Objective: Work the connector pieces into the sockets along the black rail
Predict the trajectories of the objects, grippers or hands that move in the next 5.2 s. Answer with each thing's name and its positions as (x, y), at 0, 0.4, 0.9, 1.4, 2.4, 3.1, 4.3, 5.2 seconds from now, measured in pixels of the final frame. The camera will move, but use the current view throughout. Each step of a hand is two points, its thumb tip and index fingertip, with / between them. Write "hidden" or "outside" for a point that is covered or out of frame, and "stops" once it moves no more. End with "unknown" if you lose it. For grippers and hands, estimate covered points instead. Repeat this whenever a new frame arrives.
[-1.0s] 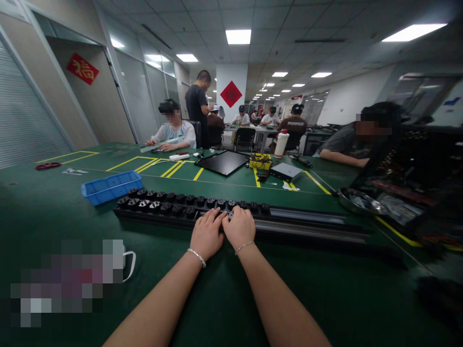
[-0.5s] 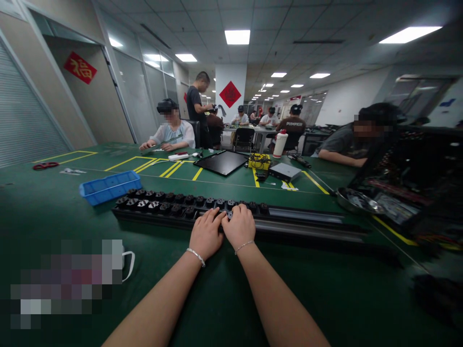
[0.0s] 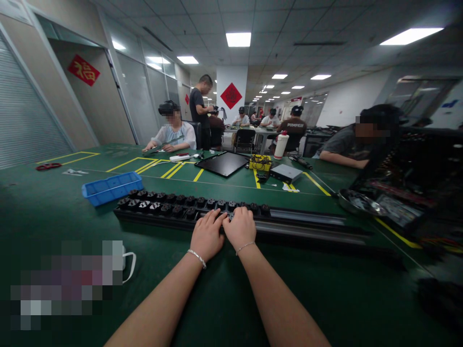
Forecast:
black connector piece: (231, 216) (232, 216) (237, 218) (237, 219) (239, 218) (240, 216) stops
right hand: (230, 218)/(233, 214) (231, 218)/(234, 214) (235, 219)/(241, 215) (237, 220)/(241, 216) (238, 220)/(243, 215) (240, 220)/(243, 212) stops

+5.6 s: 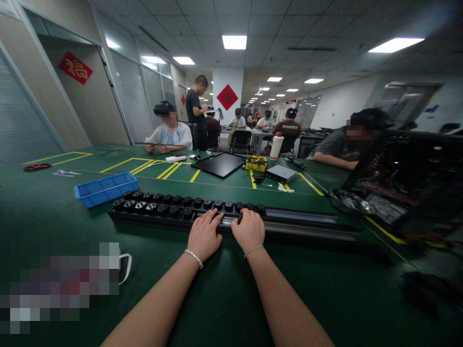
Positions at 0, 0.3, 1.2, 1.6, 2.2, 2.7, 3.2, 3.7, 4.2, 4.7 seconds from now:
black connector piece: (239, 217) (242, 217) (245, 221) (246, 220) (246, 221) stops

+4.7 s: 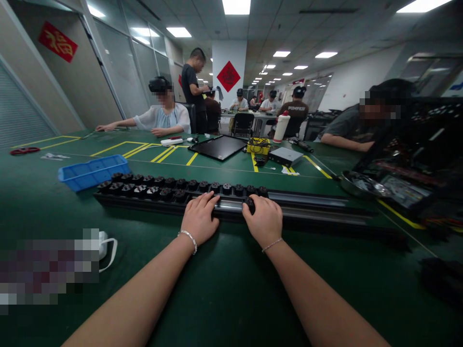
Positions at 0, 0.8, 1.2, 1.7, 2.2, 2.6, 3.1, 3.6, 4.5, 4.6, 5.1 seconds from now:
black connector piece: (250, 204) (252, 204) (254, 203) (257, 204) (258, 204) (258, 204) (260, 204) (261, 204) stops
right hand: (246, 204)/(249, 198) (250, 205)/(253, 199) (251, 204)/(253, 200) (255, 205)/(256, 200) (255, 205)/(257, 199) (255, 205)/(257, 199) (257, 205)/(258, 201) (258, 205)/(259, 201) stops

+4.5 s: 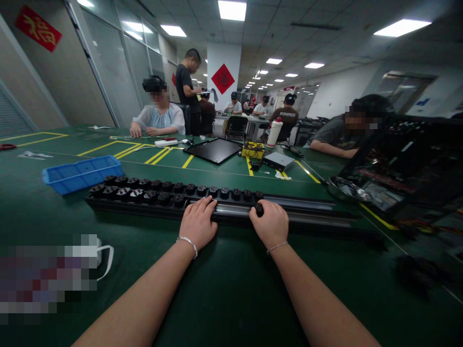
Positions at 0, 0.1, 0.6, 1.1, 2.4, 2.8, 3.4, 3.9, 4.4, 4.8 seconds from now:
black connector piece: (259, 208) (259, 209) (260, 209) (262, 210) (265, 211) (266, 211) (267, 211) stops
right hand: (256, 209)/(258, 205) (256, 209)/(257, 205) (257, 208)/(259, 205) (257, 210)/(260, 203) (261, 210)/(263, 203) (262, 211)/(263, 204) (263, 211)/(265, 204) (264, 211)/(266, 205) stops

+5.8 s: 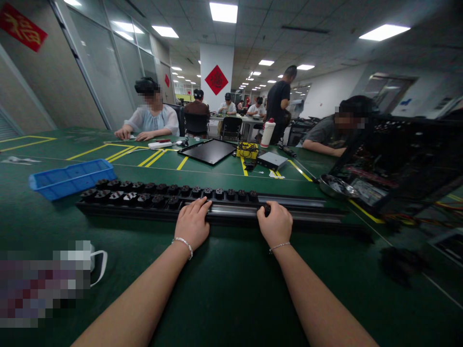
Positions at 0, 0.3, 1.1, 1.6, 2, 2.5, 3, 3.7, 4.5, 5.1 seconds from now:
left hand: (203, 220)/(211, 202) (204, 219)/(211, 202) (245, 224)/(244, 205) (257, 221)/(252, 204) (258, 221)/(252, 206) (257, 221)/(253, 206) (257, 222)/(254, 207) (256, 223)/(254, 210) stops

